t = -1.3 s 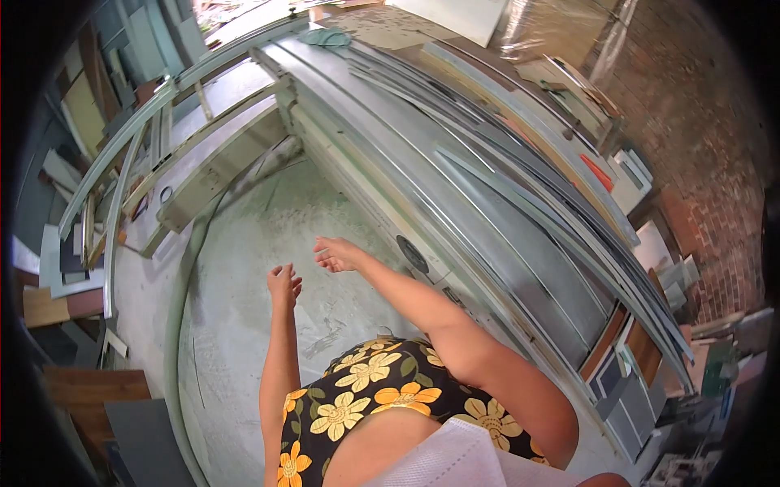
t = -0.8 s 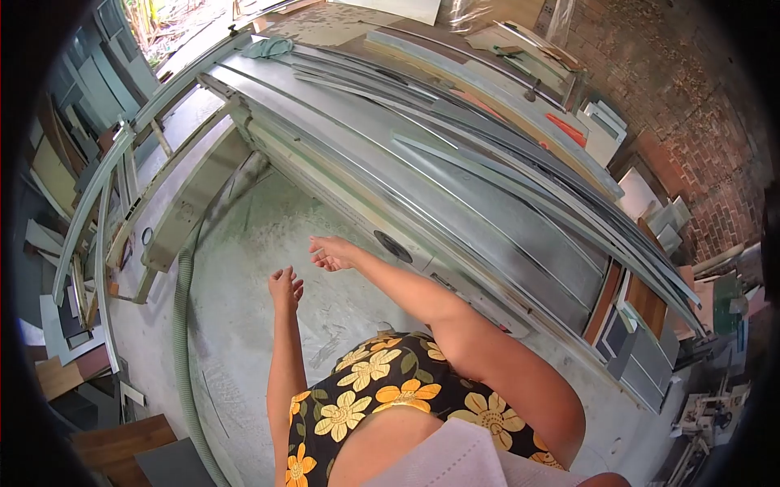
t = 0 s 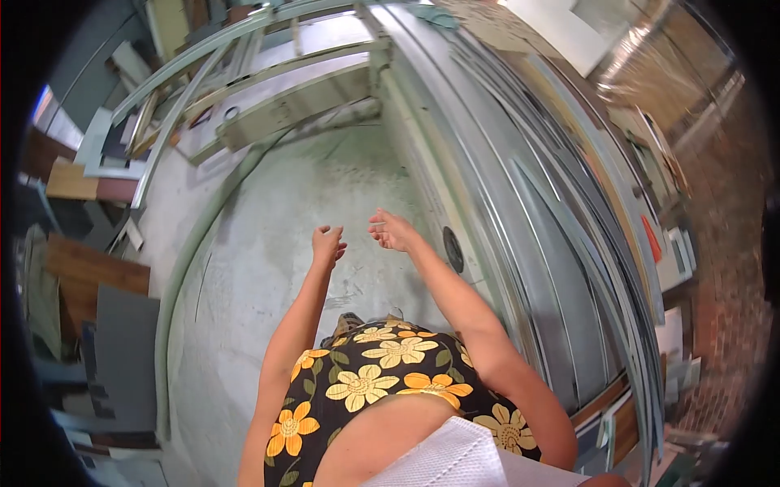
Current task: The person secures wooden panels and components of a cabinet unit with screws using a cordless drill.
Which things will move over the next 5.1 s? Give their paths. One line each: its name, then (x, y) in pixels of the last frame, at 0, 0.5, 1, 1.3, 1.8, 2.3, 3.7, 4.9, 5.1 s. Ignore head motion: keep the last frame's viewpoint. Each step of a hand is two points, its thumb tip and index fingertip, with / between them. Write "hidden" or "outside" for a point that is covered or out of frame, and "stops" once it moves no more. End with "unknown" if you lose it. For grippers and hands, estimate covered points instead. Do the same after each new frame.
small metal screw: (377, 224) (329, 236) (238, 253) (210, 278) (206, 276) (223, 241) (178, 265) outside outside
small bunch of metal screws: (334, 239) (294, 257) (218, 273) (197, 295) (197, 290) (208, 253) (173, 270) (448, 437) (511, 441)
left hand: (342, 226)/(329, 227) (297, 244)/(287, 247) (216, 262)/(213, 267) (193, 284)/(193, 290) (193, 279)/(193, 286) (206, 242)/(205, 250) (170, 259)/(173, 262) (467, 442)/(465, 425) (528, 443)/(525, 429)
right hand: (378, 209)/(372, 221) (325, 221)/(323, 234) (232, 242)/(235, 255) (202, 269)/(208, 280) (198, 268)/(204, 279) (217, 231)/(221, 242) (175, 256)/(180, 266) outside/(502, 485) outside

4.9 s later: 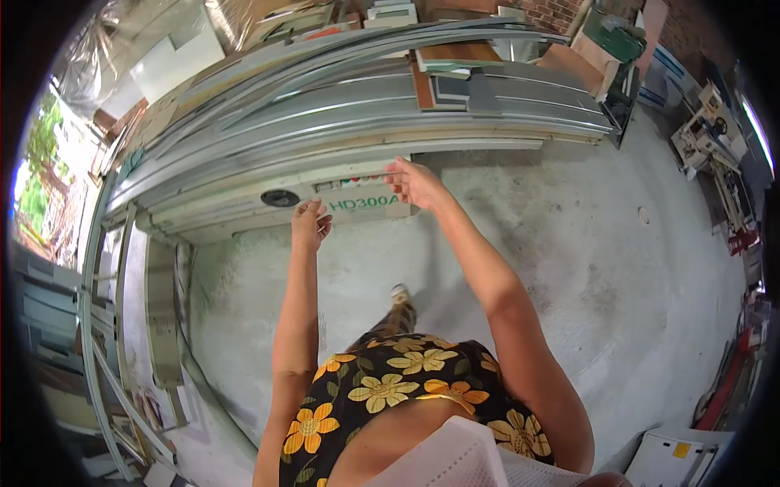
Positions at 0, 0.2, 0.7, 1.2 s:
small metal screw: (394, 173) (451, 131) (537, 99) (605, 109)
small bunch of metal screws: (319, 215) (350, 166) (475, 87) (557, 100)
left hand: (317, 198)/(313, 201) (348, 151)/(344, 155) (484, 83)/(479, 84) (560, 94)/(556, 95)
right hand: (398, 158)/(388, 170) (456, 118)/(445, 130) (543, 91)/(534, 99) (608, 103)/(601, 108)

